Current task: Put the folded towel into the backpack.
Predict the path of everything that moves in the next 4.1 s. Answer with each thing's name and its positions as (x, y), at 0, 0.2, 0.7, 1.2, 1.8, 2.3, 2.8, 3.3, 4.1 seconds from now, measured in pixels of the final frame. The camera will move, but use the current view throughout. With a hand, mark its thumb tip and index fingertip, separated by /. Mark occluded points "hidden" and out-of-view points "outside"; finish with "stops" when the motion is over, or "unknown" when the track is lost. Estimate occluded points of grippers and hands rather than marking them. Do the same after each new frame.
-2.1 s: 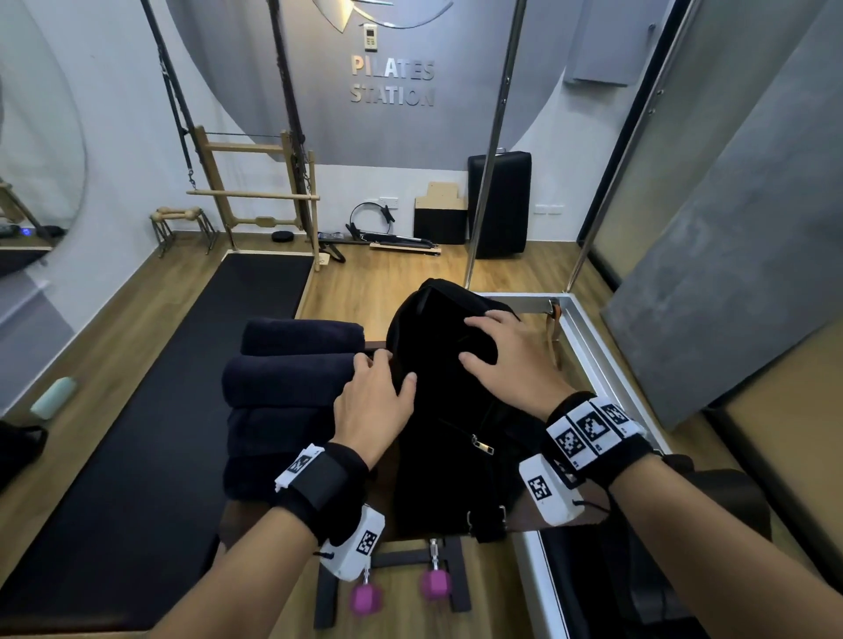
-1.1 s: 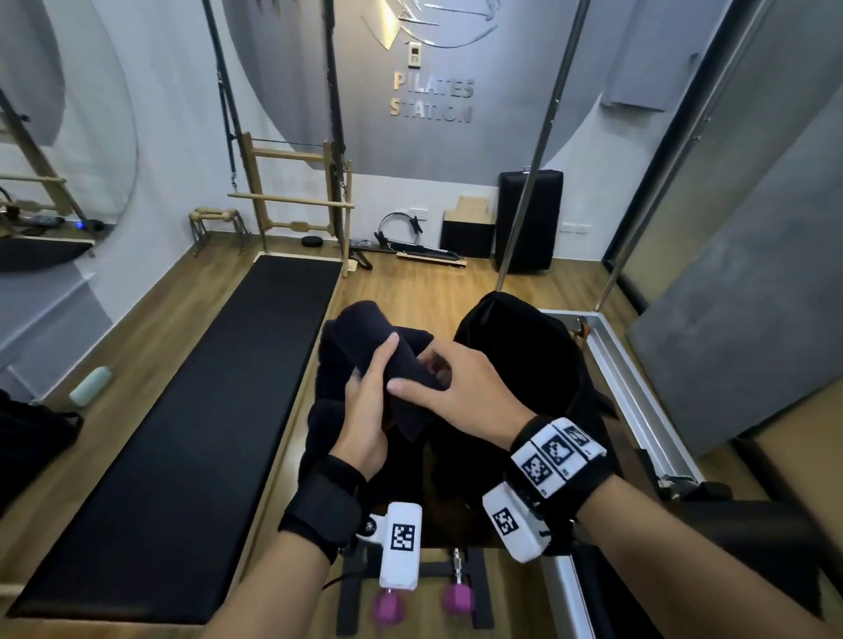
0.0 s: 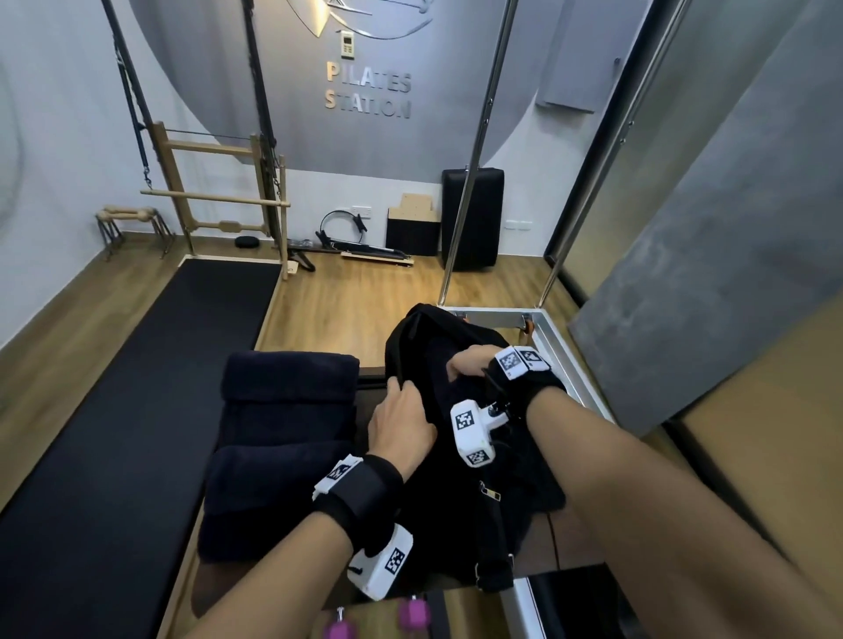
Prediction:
black backpack: (461, 435) (470, 442) (492, 441) (479, 436) (478, 433) (481, 428) (461, 443) stops
rolled navy towel: (290, 377) (290, 377) (290, 377) (290, 377) (290, 377) (290, 377) (290, 377) (279, 372) (352, 322)
left hand: (420, 417)/(418, 403) (439, 409)/(435, 369) (420, 423)/(433, 360) (434, 437)/(448, 346) (425, 427)/(427, 350) (420, 426)/(414, 357) (387, 371)/(376, 374) (289, 377)/(304, 399) (355, 293)/(389, 318)
right hand: (451, 377)/(461, 380) (454, 373)/(466, 378) (520, 385)/(524, 384) (474, 407)/(480, 389) (457, 391)/(465, 376) (443, 404)/(465, 403) (403, 319)/(408, 330) (313, 392)/(314, 369) (359, 321)/(355, 363)

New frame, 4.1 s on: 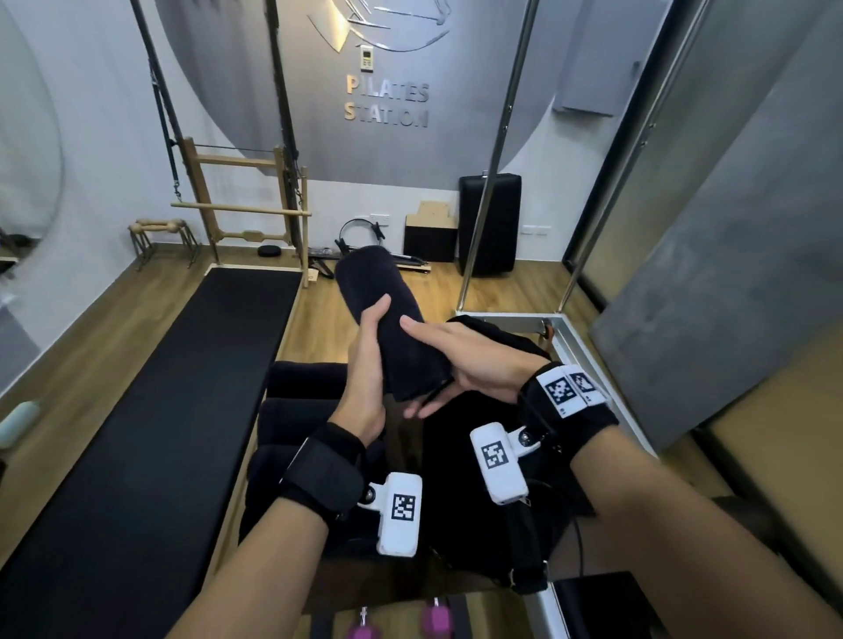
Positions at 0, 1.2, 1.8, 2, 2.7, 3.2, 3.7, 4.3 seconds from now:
black backpack: (494, 448) (506, 432) (505, 430) (505, 434) (485, 449) (485, 449) (485, 449) (500, 450)
rolled navy towel: (393, 323) (513, 370) hidden hidden hidden hidden hidden hidden
rolled navy towel: (277, 468) (277, 468) (277, 468) (277, 468) (303, 473) (288, 479) (423, 373) (497, 380)
left hand: (392, 296)/(421, 321) (485, 450)/(497, 382) (469, 441)/(474, 373) (472, 439)/(470, 375) (321, 474)/(351, 509) (306, 455)/(330, 474) (432, 340)/(436, 344) (483, 466)/(472, 418)
right hand: (397, 323)/(391, 364) (523, 384)/(521, 391) (505, 409)/(519, 419) (495, 401)/(522, 408) (321, 480)/(333, 448) (321, 503)/(330, 472) (429, 377)/(419, 380) (480, 389)/(505, 395)

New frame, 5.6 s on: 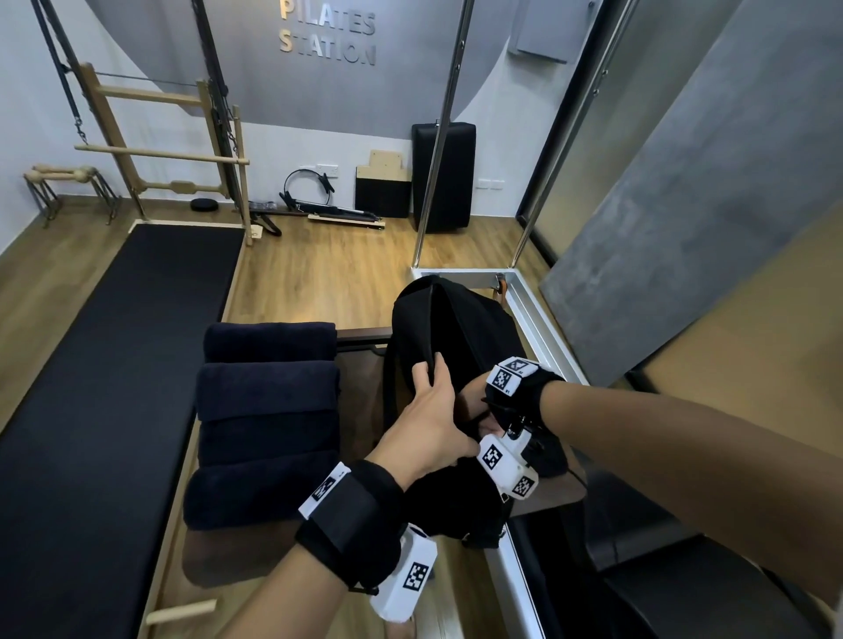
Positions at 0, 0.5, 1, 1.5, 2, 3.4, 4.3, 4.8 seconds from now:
black backpack: (454, 395) (459, 406) (460, 402) (454, 404) (450, 385) (456, 418) (455, 416) (470, 418)
rolled navy towel: (267, 390) (267, 390) (267, 390) (267, 390) (266, 381) (469, 326) (480, 373) (488, 382)
left hand: (470, 450)/(438, 352) (464, 447)/(433, 350) (460, 445)/(436, 351) (449, 402)/(431, 347) (245, 411)/(262, 417) (432, 356)/(436, 367) (486, 437)/(463, 361) (498, 418)/(464, 346)

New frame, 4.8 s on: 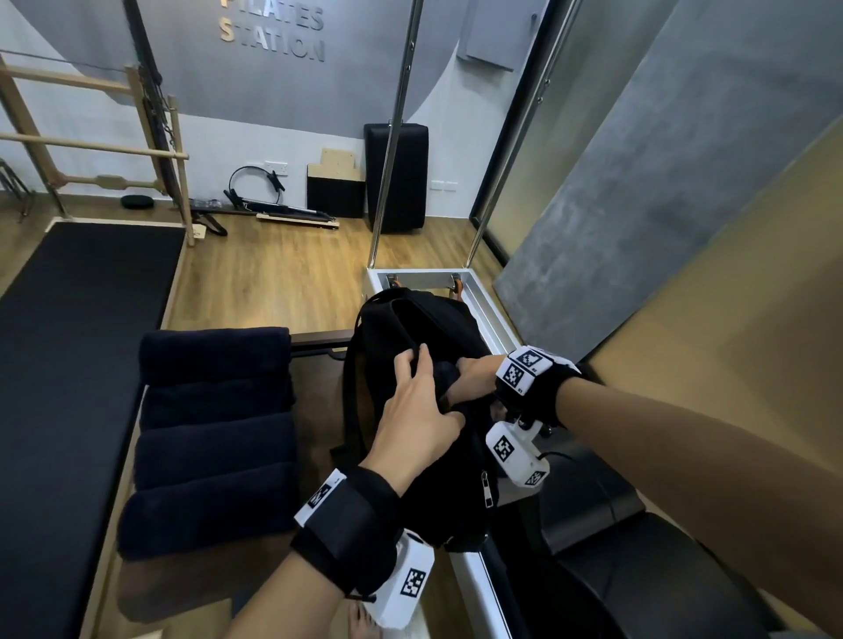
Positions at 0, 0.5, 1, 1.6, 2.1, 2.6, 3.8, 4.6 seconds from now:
rolled navy towel: (445, 379) (449, 389) (448, 392) (447, 395) (458, 412) (460, 407) hidden hidden
rolled navy towel: (208, 510) (208, 510) (208, 510) (208, 510) (208, 510) (208, 510) (208, 510) (176, 521)
left hand: (455, 414)/(420, 344) (461, 423)/(429, 350) (460, 427)/(432, 351) (437, 427)/(443, 384) (463, 494)/(471, 476) (465, 496)/(490, 488) (383, 399)/(390, 422) (191, 493)/(217, 514)
right hand: (444, 406)/(463, 377) (445, 396)/(467, 405) (456, 404)/(456, 406) (446, 416)/(443, 376) (437, 433)/(473, 421) (482, 434)/(486, 424) (387, 322)/(405, 332) (222, 553)/(237, 514)

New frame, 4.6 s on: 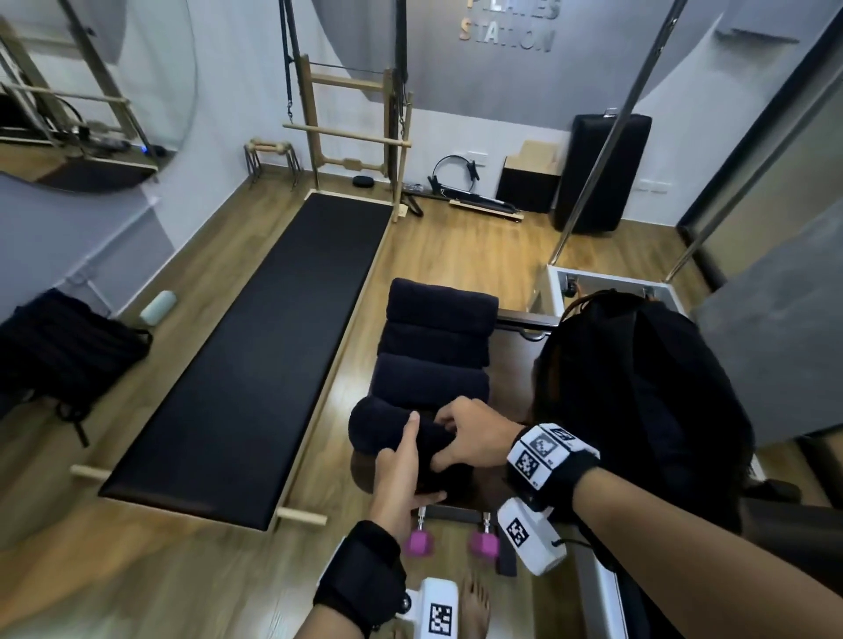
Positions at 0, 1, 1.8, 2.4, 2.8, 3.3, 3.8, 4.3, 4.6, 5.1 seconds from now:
black backpack: (639, 422) (676, 437) (688, 419) (690, 418) (702, 422) (680, 415) (680, 415) (680, 415) (680, 415) (709, 436)
rolled navy towel: (402, 432) (725, 377) (645, 332) hidden hidden hidden hidden hidden hidden hidden
rolled navy towel: (429, 382) (429, 382) (429, 382) (429, 382) (429, 382) (429, 382) (427, 395) (466, 347) (607, 281) (747, 367)
left hand: (418, 415)/(426, 440) (662, 381)/(632, 364) (629, 371)/(646, 299) (625, 377)/(646, 314) (655, 368)/(660, 313) (440, 381)/(462, 408) (432, 389)/(429, 405) (465, 319)/(483, 328) (607, 257)/(624, 270) (665, 360)/(641, 350)
right hand: (432, 470)/(443, 446) (754, 371)/(742, 399) (636, 327)/(635, 323) (637, 352)/(650, 339) (639, 346)/(648, 345) (501, 339)/(496, 334) (447, 425)/(461, 408) (496, 326)/(501, 349) (653, 259)/(628, 262) (748, 349)/(743, 387)

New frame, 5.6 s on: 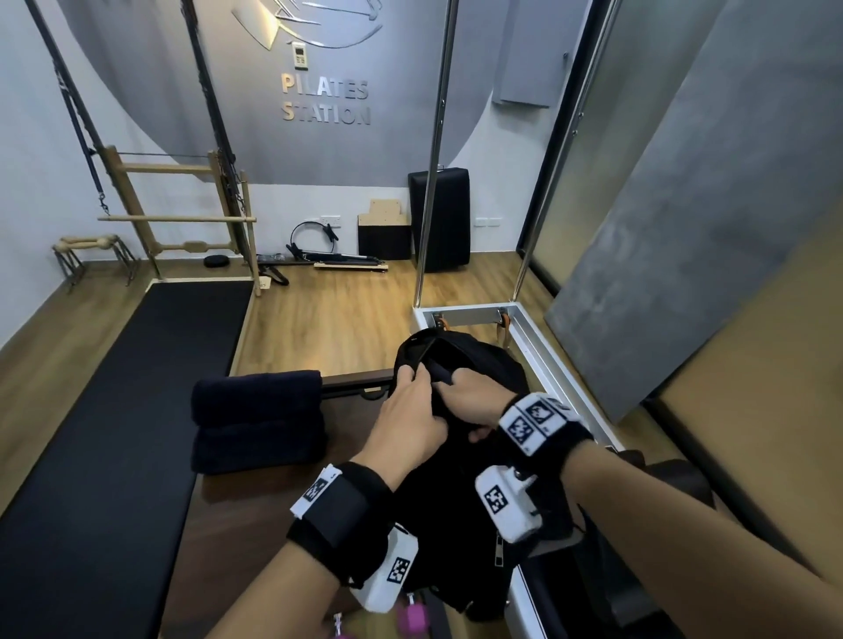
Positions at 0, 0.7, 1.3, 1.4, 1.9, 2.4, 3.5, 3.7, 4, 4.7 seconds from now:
black backpack: (468, 468) (465, 458) (462, 457) (463, 458) (460, 462) (445, 463) (445, 463) (445, 463) (445, 463) (454, 475)
rolled navy towel: (257, 398) (257, 398) (257, 398) (257, 398) (257, 398) (257, 398) (232, 357) (283, 347) (406, 347) (448, 422)
left hand: (430, 419)/(427, 370) (428, 405)/(415, 346) (430, 413)/(421, 354) (432, 414)/(424, 355) (420, 420)/(406, 362) (380, 402)/(372, 377) (240, 330)/(275, 350) (287, 307)/(332, 327) (380, 303)/(427, 332) (434, 491)/(451, 491)
right hand: (430, 382)/(447, 404) (433, 388)/(438, 384) (421, 382)/(422, 381) (426, 377)/(429, 383) (418, 395)/(417, 394) (359, 318)/(354, 323) (240, 373)/(269, 367) (295, 332)/(327, 317) (405, 336)/(393, 362) (456, 462)/(490, 456)

